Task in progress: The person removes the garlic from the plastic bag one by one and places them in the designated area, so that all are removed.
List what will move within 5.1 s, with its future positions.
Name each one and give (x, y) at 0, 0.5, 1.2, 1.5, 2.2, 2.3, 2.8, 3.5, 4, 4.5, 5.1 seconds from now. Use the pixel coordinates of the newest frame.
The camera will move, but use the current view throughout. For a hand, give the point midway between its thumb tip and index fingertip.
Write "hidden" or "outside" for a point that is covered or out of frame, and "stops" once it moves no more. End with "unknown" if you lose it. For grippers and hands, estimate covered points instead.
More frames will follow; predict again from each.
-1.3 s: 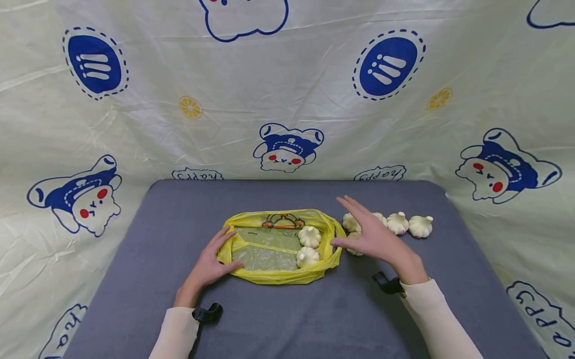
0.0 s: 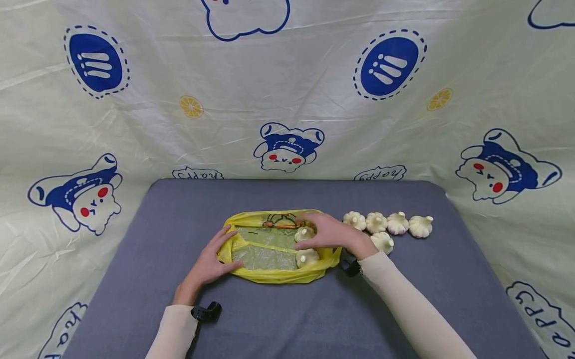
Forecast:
white garlic bulb: (305, 235) (299, 237) (299, 239) (298, 237) (309, 234) (311, 234) (323, 230) (356, 228) (380, 228) (401, 232) (405, 240)
right hand: (304, 231) (304, 233) (306, 236) (305, 234) (319, 231) (320, 230) (332, 226) (367, 226) (390, 226) (411, 230) (415, 236)

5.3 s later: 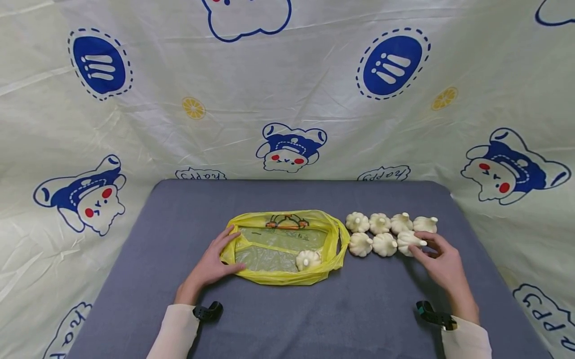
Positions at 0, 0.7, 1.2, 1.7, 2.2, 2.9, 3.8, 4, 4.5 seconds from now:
right hand: (418, 238) (419, 240) (419, 241) (421, 238) (418, 226) (370, 227) (345, 232) (341, 233) (326, 230)

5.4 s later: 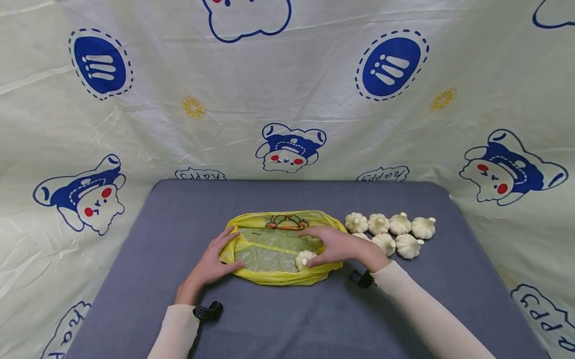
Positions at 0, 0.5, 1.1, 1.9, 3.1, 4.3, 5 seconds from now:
white garlic bulb: (306, 260) (304, 259) (297, 253) (284, 239) (284, 238) (309, 234) (328, 227)
right hand: (310, 247) (307, 255) (303, 248) (289, 237) (291, 236) (321, 234) (341, 228)

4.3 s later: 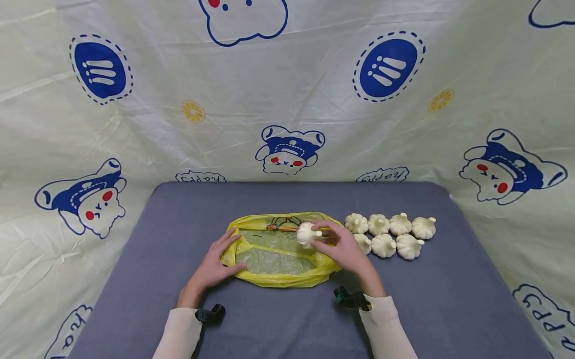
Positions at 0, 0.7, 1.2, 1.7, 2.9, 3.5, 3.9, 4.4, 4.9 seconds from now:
white garlic bulb: (308, 235) (327, 228) (348, 224) (366, 221) (426, 226) (438, 238) (438, 243) (436, 248) (432, 249)
right hand: (320, 236) (340, 229) (361, 225) (379, 221) (442, 225) (450, 235) (450, 240) (448, 244) (445, 245)

